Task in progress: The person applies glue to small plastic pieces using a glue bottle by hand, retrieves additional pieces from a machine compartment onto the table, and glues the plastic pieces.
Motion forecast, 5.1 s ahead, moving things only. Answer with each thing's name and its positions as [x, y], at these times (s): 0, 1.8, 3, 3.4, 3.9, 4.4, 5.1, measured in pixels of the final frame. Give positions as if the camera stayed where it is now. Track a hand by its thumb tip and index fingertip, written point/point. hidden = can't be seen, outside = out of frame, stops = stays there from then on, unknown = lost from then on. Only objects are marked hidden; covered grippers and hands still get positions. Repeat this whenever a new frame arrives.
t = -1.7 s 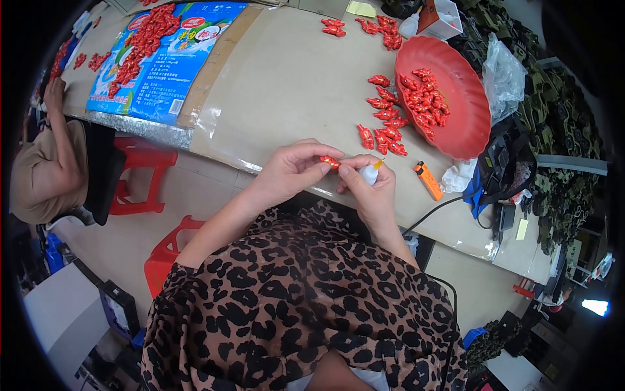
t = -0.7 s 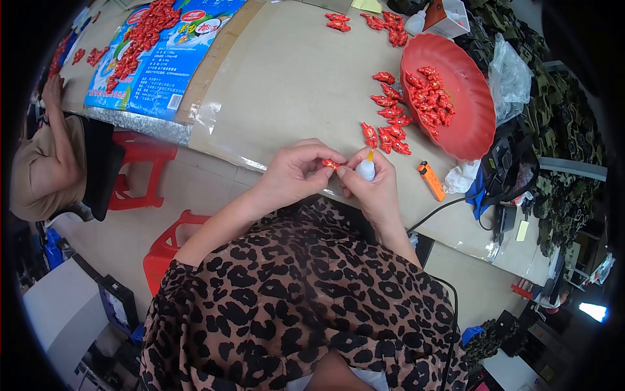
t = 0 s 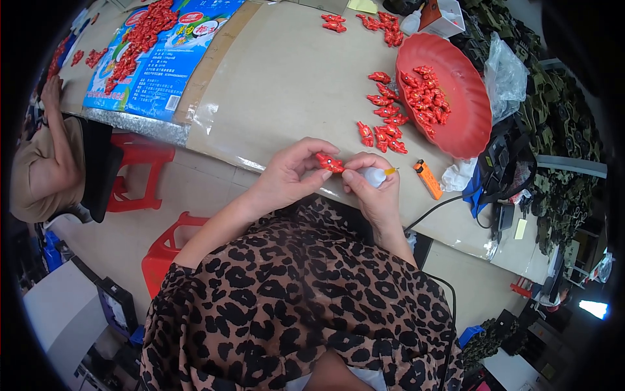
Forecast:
white glue bottle with yellow nozzle: [376, 176] [364, 152] [359, 141] [363, 148] [362, 157] [356, 154] [357, 163]
red plastic toy piece: [330, 163] [327, 150] [323, 143] [326, 145] [326, 149] stops
right hand: [345, 177]/[351, 169] [341, 156]/[339, 158] [338, 148]/[336, 149] [340, 152]/[339, 153] [337, 157]/[339, 157] [333, 156]/[334, 155] [333, 162]/[336, 161]

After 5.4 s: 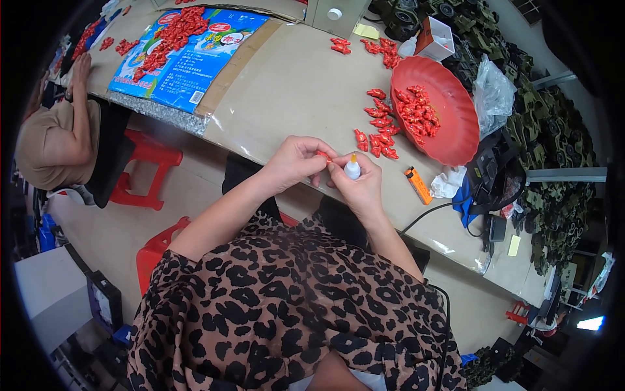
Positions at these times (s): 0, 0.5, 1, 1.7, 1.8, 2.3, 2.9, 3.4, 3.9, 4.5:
white glue bottle with yellow nozzle: [353, 168] [352, 170] [356, 164] [365, 175] [367, 175] [364, 165] [361, 155] [358, 149] [359, 152] [354, 153]
left hand: [327, 161]/[337, 162] [327, 162]/[337, 163] [330, 159]/[338, 159] [328, 162]/[339, 147] [330, 163]/[340, 145] [330, 157]/[341, 158] [330, 159]/[340, 158] [327, 151]/[340, 152] [328, 155]/[340, 150] [325, 160]/[336, 155]
right hand: [333, 166]/[334, 166] [332, 166]/[334, 166] [334, 163]/[336, 161] [344, 169]/[347, 164] [345, 169]/[348, 164] [343, 162]/[343, 159] [341, 159]/[340, 160] [341, 155]/[338, 159] [338, 158]/[337, 163] [333, 160]/[333, 164]

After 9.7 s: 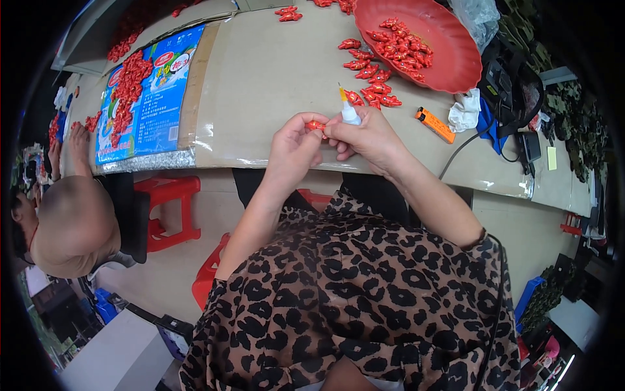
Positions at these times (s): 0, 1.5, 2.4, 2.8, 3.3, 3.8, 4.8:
white glue bottle with yellow nozzle: [350, 114] [358, 124] [426, 138] [419, 143] stops
bunch of red plastic toy pieces: [377, 96] [377, 96] [381, 95] [349, 90] [323, 73] [417, 42] hidden
left hand: [316, 128]/[328, 123] [313, 115]/[328, 125] [392, 109]/[379, 78] [357, 104]/[355, 90] [334, 92]/[329, 79] [423, 47]/[413, 36] [362, 73]/[345, 53]
right hand: [330, 130]/[330, 134] [336, 134]/[334, 133] [403, 130]/[403, 127] [397, 137]/[396, 133] stops

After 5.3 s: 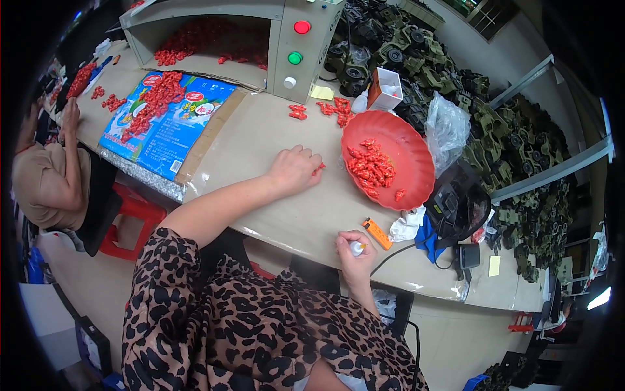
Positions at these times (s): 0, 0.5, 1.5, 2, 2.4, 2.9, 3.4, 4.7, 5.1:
white glue bottle with yellow nozzle: [356, 248] [363, 246] [363, 220] [358, 224] [356, 229] [352, 229] [356, 233] [351, 230] [352, 216]
bunch of red plastic toy pieces: [318, 169] [316, 151] hidden hidden hidden hidden hidden hidden hidden
handful of small red plastic parts: hidden hidden hidden hidden hidden hidden hidden [269, 35] [260, 109]
left hand: [318, 172]/[314, 167] [328, 156]/[323, 151] [236, 64]/[236, 62] [262, 60]/[263, 58] [296, 31]/[297, 27] [310, 45]/[308, 36] [308, 46]/[306, 41] [265, 25]/[267, 24] [272, 95]/[276, 101]
right hand: [342, 240]/[342, 238] [347, 239]/[348, 236] [349, 213]/[353, 211] [342, 218]/[345, 216] [352, 221]/[354, 222] [337, 225]/[340, 221] [339, 228]/[344, 225] [334, 223]/[338, 220] [337, 208]/[339, 210]

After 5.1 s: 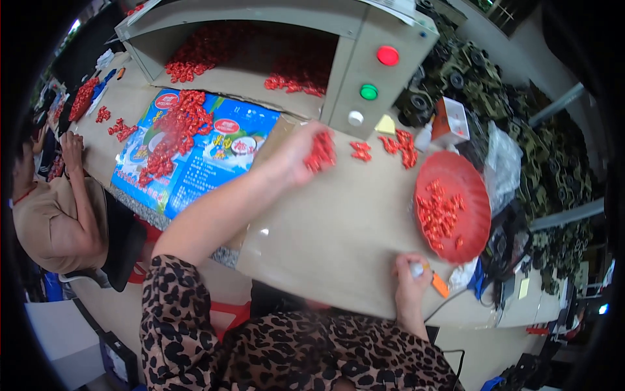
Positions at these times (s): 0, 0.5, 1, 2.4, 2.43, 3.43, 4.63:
white glue bottle with yellow nozzle: [417, 270] [429, 258] [423, 252] [423, 269] [423, 270] [430, 274] [421, 274]
handful of small red plastic parts: [320, 152] [398, 235] [394, 262] stops
left hand: [330, 128]/[335, 136] [403, 229]/[402, 227] [386, 203]/[395, 209] [284, 58]/[278, 54] [286, 55]/[281, 51] [310, 136]/[315, 125] [382, 277]/[379, 261]
right hand: [403, 262]/[404, 262] [421, 246]/[423, 234] [416, 242]/[417, 229] [417, 257]/[416, 250] [416, 258]/[416, 250] [423, 258]/[422, 254] [430, 278]/[424, 265]

